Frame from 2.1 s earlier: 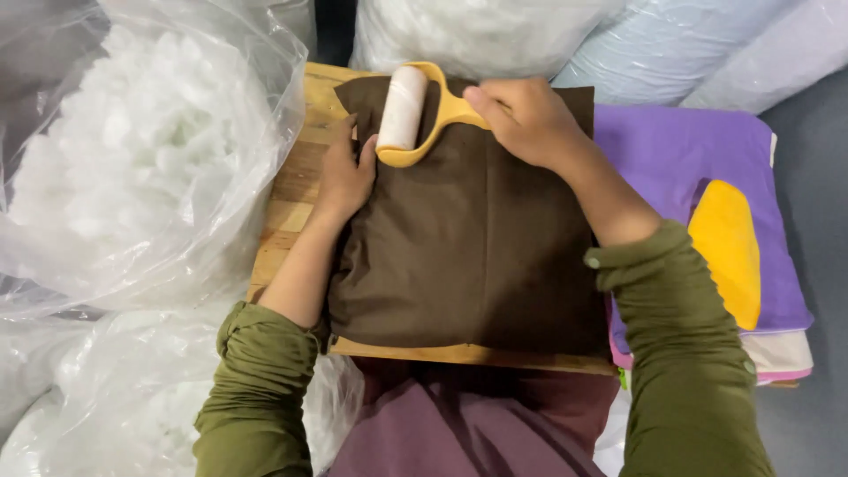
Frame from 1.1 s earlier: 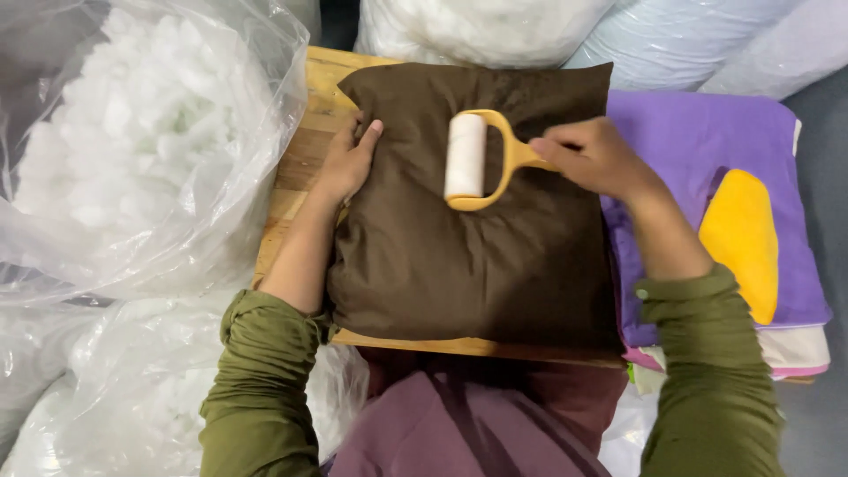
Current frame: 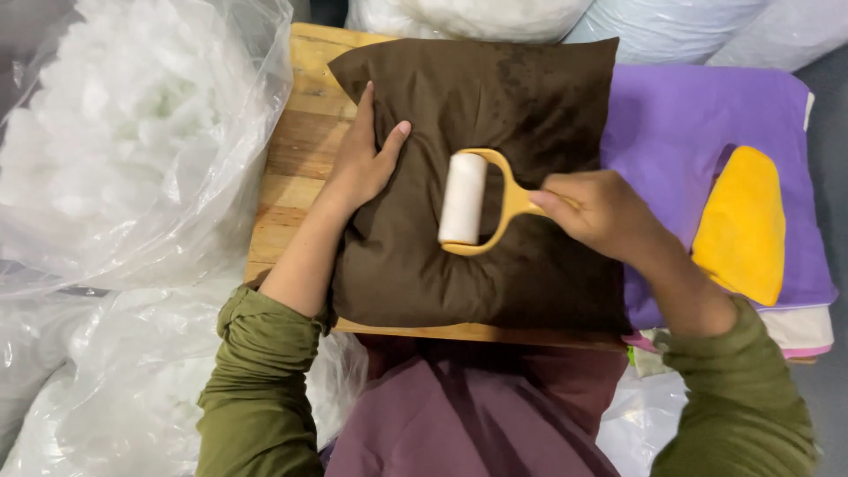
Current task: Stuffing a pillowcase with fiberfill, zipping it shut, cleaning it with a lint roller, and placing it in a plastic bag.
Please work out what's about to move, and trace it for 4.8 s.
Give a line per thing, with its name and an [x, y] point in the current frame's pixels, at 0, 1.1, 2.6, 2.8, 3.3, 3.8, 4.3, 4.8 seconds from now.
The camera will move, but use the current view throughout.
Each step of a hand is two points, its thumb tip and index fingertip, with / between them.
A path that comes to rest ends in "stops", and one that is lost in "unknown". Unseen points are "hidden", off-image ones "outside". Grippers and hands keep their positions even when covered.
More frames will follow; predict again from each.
yellow-handled lint roller: [501, 201] [491, 286] [516, 123] [588, 252] [573, 145] [587, 221] [677, 182] [666, 164]
left hand: [402, 122]/[365, 85] [388, 122]/[378, 87] [487, 230]/[442, 120] [488, 227]/[459, 128] [519, 286]/[517, 191] [517, 305]/[503, 212] [518, 300]/[504, 215] [569, 326]/[590, 277]
right hand: [536, 200]/[572, 211] [528, 293]/[562, 294] [540, 157]/[533, 111] [622, 288]/[611, 242] [598, 183]/[599, 141] [619, 257]/[618, 213] [699, 220]/[709, 188] [681, 395]/[695, 389]

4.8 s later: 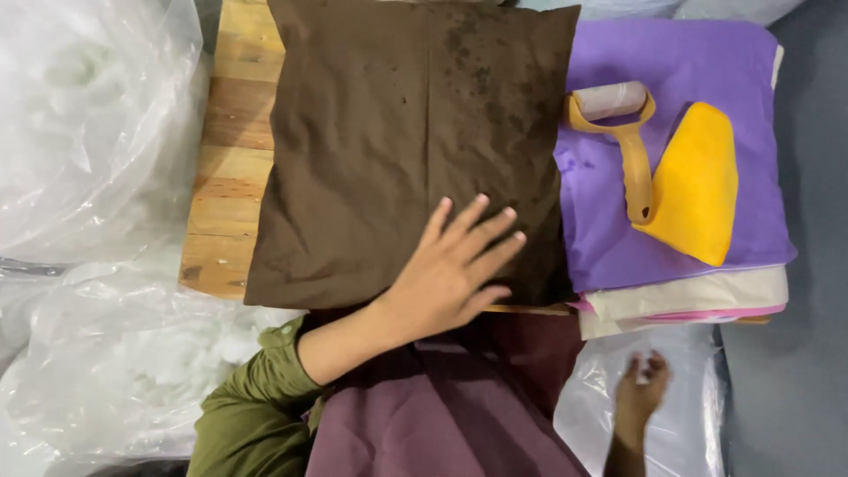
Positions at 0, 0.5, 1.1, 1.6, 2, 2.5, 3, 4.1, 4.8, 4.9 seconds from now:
clear plastic zip bag: [643, 404] [676, 419] outside [566, 126] [432, 111] [391, 78] [329, 65] [362, 64] [370, 68] [372, 67]
left hand: [504, 289]/[520, 238] [546, 310]/[572, 270] [544, 349]/[594, 291] [538, 173]/[531, 76] [311, 68]/outside [485, 280]/[516, 207] [444, 130]/[455, 113] [474, 178]/[468, 150] [452, 145]/[461, 158] [456, 149]/[463, 164]
right hand: [643, 361]/[658, 354] [626, 362]/[629, 365] [811, 455]/[822, 452] [523, 119]/[531, 55] [593, 88]/[603, 57] [536, 141]/[557, 79] [555, 116]/[550, 131] [476, 164]/[480, 145] [478, 157]/[484, 150] [482, 154]/[484, 149]

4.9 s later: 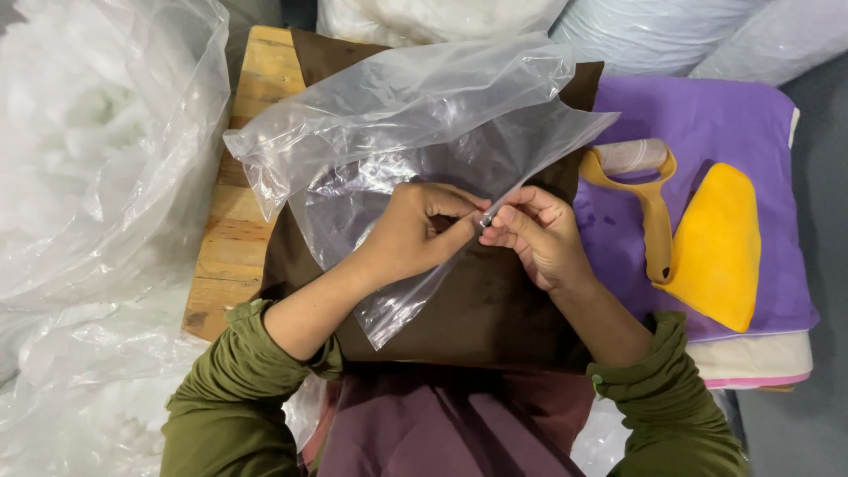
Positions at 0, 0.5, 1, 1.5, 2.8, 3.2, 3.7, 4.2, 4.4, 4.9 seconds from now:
brown pillow: [435, 209] [435, 209] [435, 209] [435, 209] [435, 209] [442, 231] [559, 234] [702, 237] [541, 245] [487, 268]
clear plastic zip bag: [411, 159] [401, 160] [397, 158] [402, 158] [379, 143] [378, 120] [402, 156] [365, 129] [335, 140] [328, 138]
left hand: [479, 216]/[486, 231] [487, 229]/[487, 220] [476, 235]/[486, 209] [487, 240]/[491, 220] [387, 130]/[381, 89] [287, 130]/[343, 81] [432, 164]/[425, 163] [408, 126]/[435, 75] [399, 144]/[429, 99] [411, 154]/[437, 100]
right hand: [500, 211]/[502, 206] [499, 211]/[496, 209] [491, 213]/[496, 214] [483, 220]/[493, 218] [494, 212]/[529, 162] [488, 213]/[490, 155] unknown

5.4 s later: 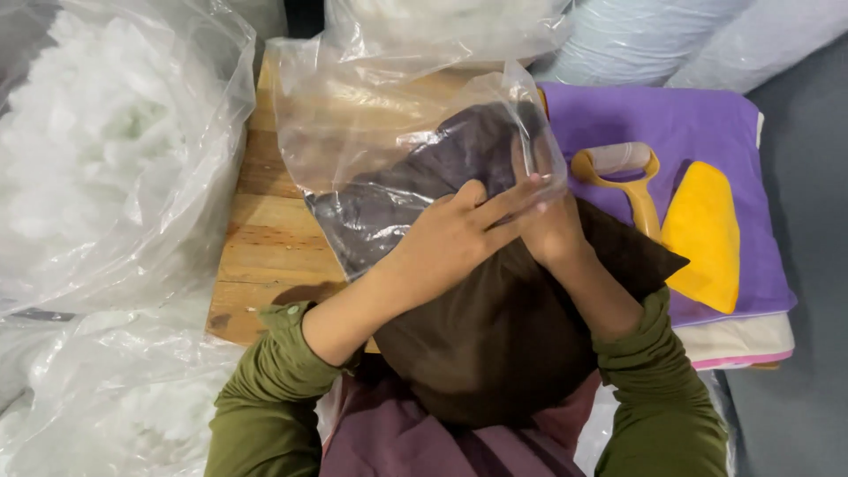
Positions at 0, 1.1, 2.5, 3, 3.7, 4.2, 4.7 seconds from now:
brown pillow: [490, 265] [504, 271] [484, 259] [480, 233] [468, 249] [446, 241] [464, 218]
clear plastic zip bag: [411, 146] [456, 133] [445, 154] [440, 144] [453, 155] [454, 177] [466, 154]
left hand: [496, 224]/[536, 210] [390, 221]/[410, 162] [383, 273]/[421, 207] [400, 296]/[429, 261] [519, 224]/[538, 188] [549, 314]/[571, 290] [404, 241]/[392, 174]
right hand: [485, 190]/[481, 149] [516, 173]/[530, 141] [428, 234]/[433, 160] [421, 199]/[428, 140] [524, 278]/[526, 245] [500, 258]/[504, 185] [513, 186]/[495, 143]

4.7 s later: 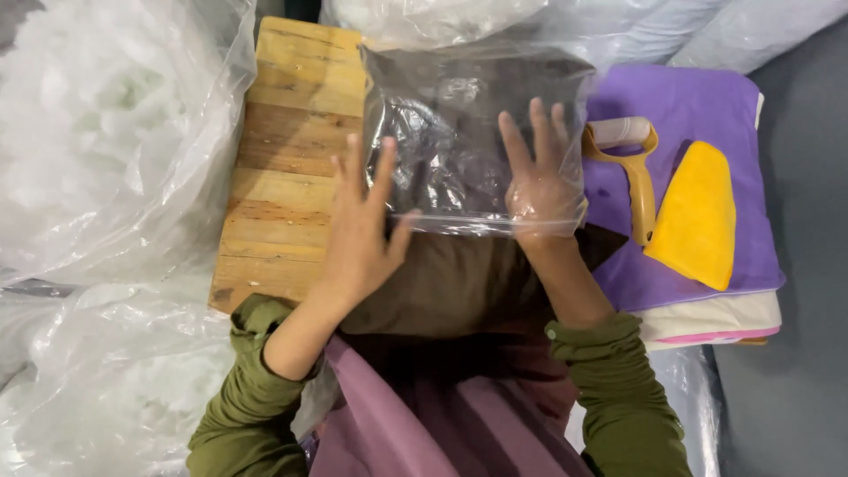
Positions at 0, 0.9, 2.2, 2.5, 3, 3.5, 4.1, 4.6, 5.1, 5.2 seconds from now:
brown pillow: [470, 192] [485, 217] [447, 164] [437, 156] [467, 186] [452, 145] [461, 182] [447, 142] [444, 155] [445, 157]
clear plastic zip bag: [474, 126] [486, 138] [446, 144] [435, 136] [467, 172] [454, 146] [460, 168] [450, 166] [446, 176] [448, 178]
left hand: [410, 215]/[399, 145] [394, 226]/[389, 178] [437, 272]/[465, 254] [397, 267]/[418, 240] [507, 275]/[539, 253] [513, 289]/[536, 276] [395, 296]/[405, 243] [402, 310]/[419, 289] [364, 320]/[388, 306] [366, 326]/[391, 306]
right hand: [518, 161]/[502, 117] [430, 192]/[454, 125] [397, 154]/[399, 86] [380, 145]/[400, 82] [425, 218]/[470, 153] [442, 160]/[448, 80] [455, 222]/[492, 152] [407, 220]/[393, 164] [498, 272]/[497, 202] [525, 253]/[510, 205]

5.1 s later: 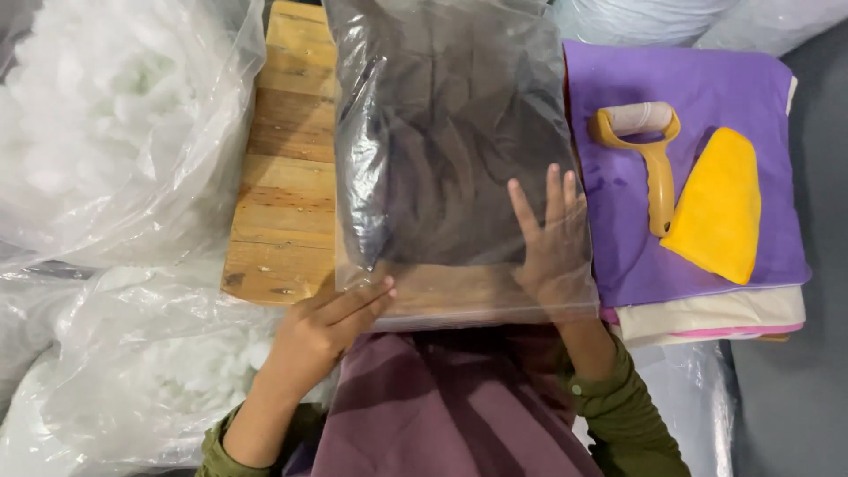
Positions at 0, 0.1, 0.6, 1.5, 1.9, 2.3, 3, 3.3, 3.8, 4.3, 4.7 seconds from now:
yellow cloth: [717, 207] [717, 207] [717, 207] [717, 207] [717, 207] [717, 207] [723, 181] [543, 90] [482, 58] [432, 135] [530, 137]
left hand: [368, 305]/[392, 292] [371, 312]/[396, 292] [454, 211]/[443, 131] [454, 145]/[429, 89] [474, 237]/[461, 117] [473, 253]/[462, 125] [387, 93]/[333, 40] [368, 77]/[334, 30] [368, 103]/[366, 59] [405, 127]/[370, 76] [409, 127]/[372, 74]
right hand: [505, 259]/[505, 188] [534, 240]/[518, 191] [550, 260]/[527, 219] [455, 130]/[467, 86] [463, 156]/[475, 110] [456, 174]/[466, 123] [742, 184]/[777, 136] [579, 96]/[559, 41] [490, 64]/[476, 23] [449, 142]/[438, 95] [532, 140]/[527, 103]

